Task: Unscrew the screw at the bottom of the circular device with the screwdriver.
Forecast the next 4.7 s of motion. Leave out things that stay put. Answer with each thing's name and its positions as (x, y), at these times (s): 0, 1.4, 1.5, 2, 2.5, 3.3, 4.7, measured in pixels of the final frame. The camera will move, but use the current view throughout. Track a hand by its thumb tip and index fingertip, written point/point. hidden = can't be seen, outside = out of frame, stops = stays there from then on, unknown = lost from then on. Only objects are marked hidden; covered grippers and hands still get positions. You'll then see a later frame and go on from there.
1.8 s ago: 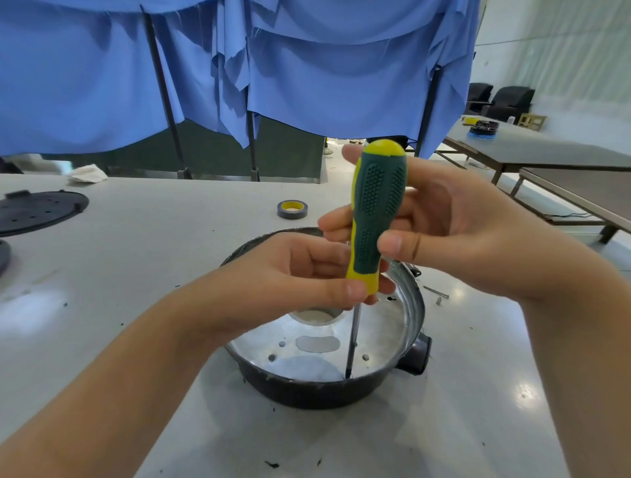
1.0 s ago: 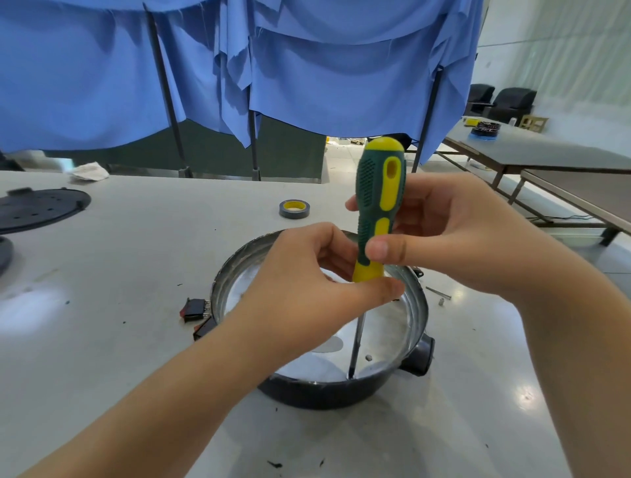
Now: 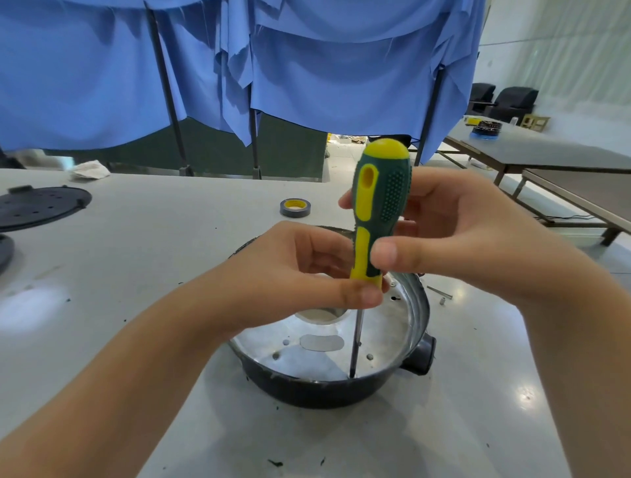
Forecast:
left hand: (380, 298)/(387, 272) (400, 311)/(393, 267) (386, 305)/(393, 274) (378, 292)/(381, 267) (376, 281)/(388, 263) (409, 280)/(371, 261) (391, 296)/(403, 284)
right hand: (373, 255)/(344, 214) (378, 240)/(338, 194) (377, 239)/(342, 191) (362, 256)/(346, 196) (380, 244)/(349, 187) (356, 247)/(346, 199) (379, 247)/(344, 184)

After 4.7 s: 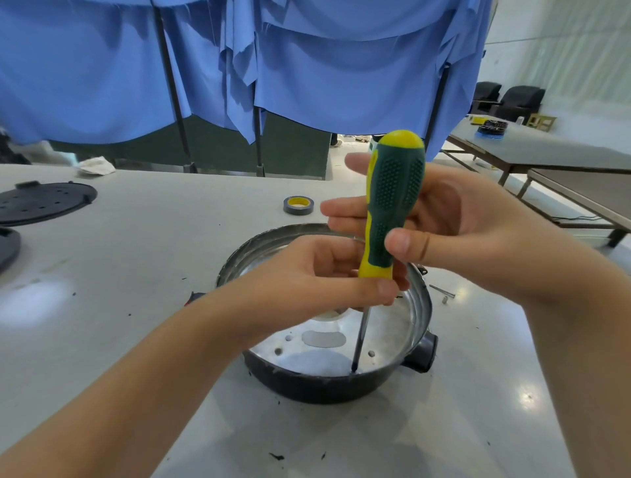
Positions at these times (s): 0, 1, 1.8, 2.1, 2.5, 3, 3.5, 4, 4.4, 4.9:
green and yellow screwdriver: (379, 252) (374, 252) (363, 250) (369, 251) (373, 251) stops
left hand: (394, 292)/(405, 281) (404, 300)/(406, 270) (416, 279)/(374, 261) (382, 285)/(396, 268) (409, 294)/(387, 267) (389, 288)/(400, 267) (391, 296)/(372, 269) (384, 292)/(392, 263) (413, 293)/(371, 265) (373, 282)/(386, 264)
right hand: (382, 244)/(348, 181) (377, 242)/(346, 180) (365, 233)/(344, 177) (385, 229)/(351, 174) (368, 234)/(349, 187) (392, 231)/(354, 168) (365, 244)/(352, 193) (389, 233)/(357, 176) (370, 235)/(352, 188) (389, 233)/(355, 166)

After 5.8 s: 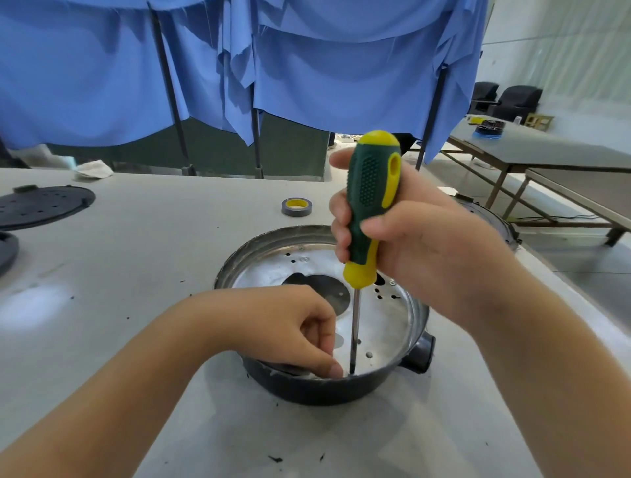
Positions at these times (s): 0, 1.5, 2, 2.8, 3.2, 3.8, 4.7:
green and yellow screwdriver: (363, 252) (359, 253) (365, 252) (371, 251) (382, 236) (354, 227) (322, 272)
left hand: (349, 370)/(328, 356) (352, 367)/(333, 360) (351, 367)/(334, 360) (350, 367)/(334, 362) (350, 369)/(333, 363) (369, 241)/(372, 251) (336, 276)/(312, 286)
right hand: (358, 239)/(325, 172) (350, 241)/(331, 189) (354, 229)/(336, 176) (372, 226)/(351, 181) (396, 186)/(378, 146) (365, 198)/(376, 162) (324, 319)/(336, 297)

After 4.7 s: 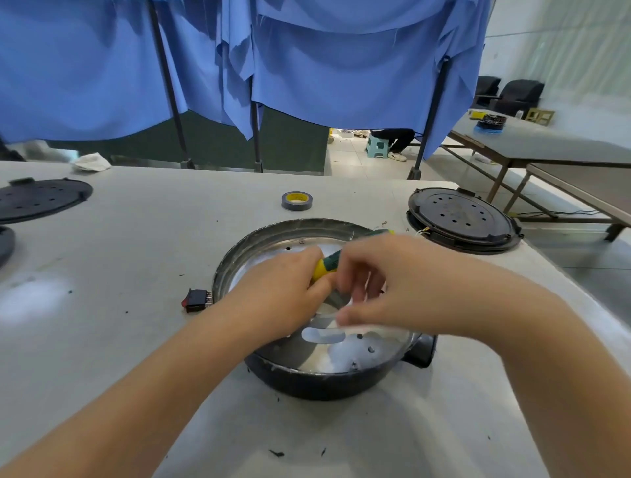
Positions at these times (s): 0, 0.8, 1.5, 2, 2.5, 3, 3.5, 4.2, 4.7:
green and yellow screwdriver: (323, 266) (328, 288) (329, 288) (329, 289) (328, 289) (329, 264) (335, 272) (391, 260) (392, 254)
round black device with metal inner plate: (321, 309) (321, 309) (321, 309) (321, 309) (321, 309) (321, 309) (321, 309) (320, 306) (316, 296)
long silver screw: (354, 367) (390, 312) (421, 265) (444, 289) (439, 291) (439, 291) hidden hidden hidden
left hand: (338, 270)/(313, 281) (336, 293)/(317, 296) (350, 295)/(321, 296) (349, 297)/(320, 299) (349, 296)/(318, 298) (357, 268)/(330, 280) (361, 280)/(343, 271) (335, 363)/(323, 357) (336, 347)/(321, 328)
right hand: (326, 313)/(339, 291) (337, 361)/(343, 349) (432, 258)/(421, 242) (453, 283)/(445, 275) (442, 277)/(439, 270) (388, 226)/(382, 232) (353, 284)/(345, 275) (400, 281)/(403, 273) (400, 273)/(401, 267)

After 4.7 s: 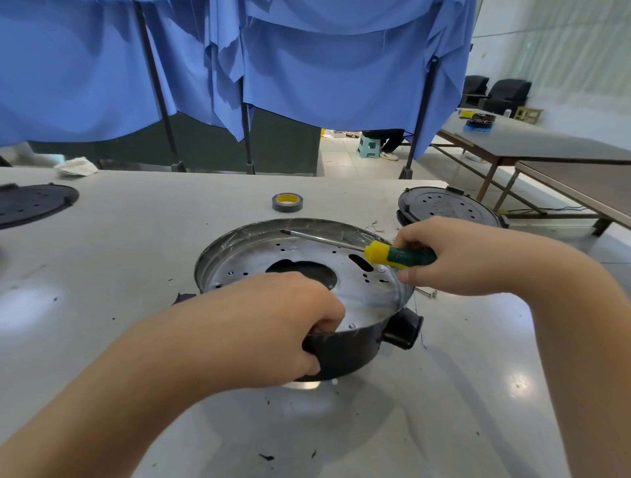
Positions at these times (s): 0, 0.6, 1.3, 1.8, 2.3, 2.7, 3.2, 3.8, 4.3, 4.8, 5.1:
green and yellow screwdriver: (381, 254) (380, 276) (381, 276) (378, 281) (381, 276) (376, 281) (366, 284) (356, 297) (362, 272) (379, 230) (375, 220)
round black device with metal inner plate: (305, 298) (318, 294) (316, 299) (313, 302) (318, 297) (315, 295) stops
left hand: (326, 348)/(309, 330) (285, 341)/(282, 329) (298, 377)/(297, 346) (397, 360)/(403, 332) (352, 348)/(379, 338) (270, 340)/(303, 350) (338, 367)/(332, 346) (305, 364)/(311, 356) (324, 267)/(322, 262) (325, 278)/(343, 280) (338, 299)/(346, 294)
right hand: (388, 273)/(389, 267) (387, 296)/(394, 298) (388, 297)/(391, 302) (384, 301)/(387, 304) (391, 297)/(393, 300) (384, 300)/(388, 303) (372, 305)/(379, 306) (363, 318)/(368, 320) (378, 284)/(367, 270) (403, 183)/(396, 156) (400, 166)/(398, 140)

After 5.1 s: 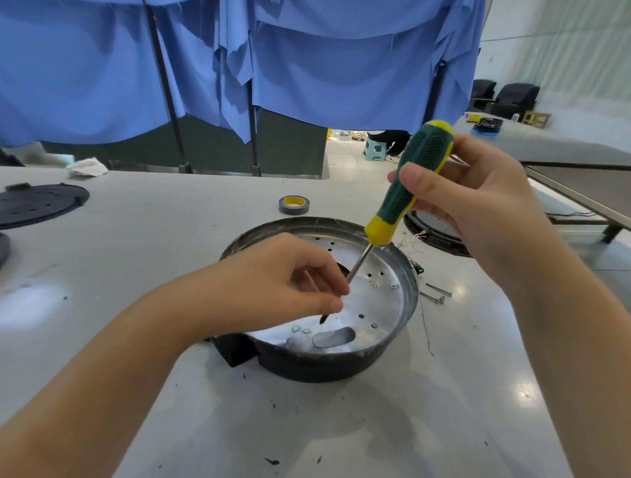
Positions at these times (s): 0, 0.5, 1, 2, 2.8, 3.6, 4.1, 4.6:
green and yellow screwdriver: (385, 225) (366, 238) (358, 245) (361, 245) (363, 256) (356, 260) (352, 262) (341, 261)
round black device with metal inner plate: (318, 299) (318, 299) (319, 299) (322, 301) (323, 313) (322, 313) (317, 312) (314, 313)
left hand: (345, 304)/(353, 298) (299, 361)/(312, 349) (303, 357)/(313, 352) (315, 362)/(322, 355) (315, 393)/(321, 384) (315, 393)/(321, 389) (315, 388)/(328, 382) (316, 386)/(330, 384)
right hand: (410, 172)/(409, 145) (378, 181)/(378, 157) (363, 194)/(366, 160) (357, 201)/(358, 158) (365, 198)/(358, 161) (342, 237)/(354, 188) (359, 222)/(329, 170) (297, 227)/(310, 188)

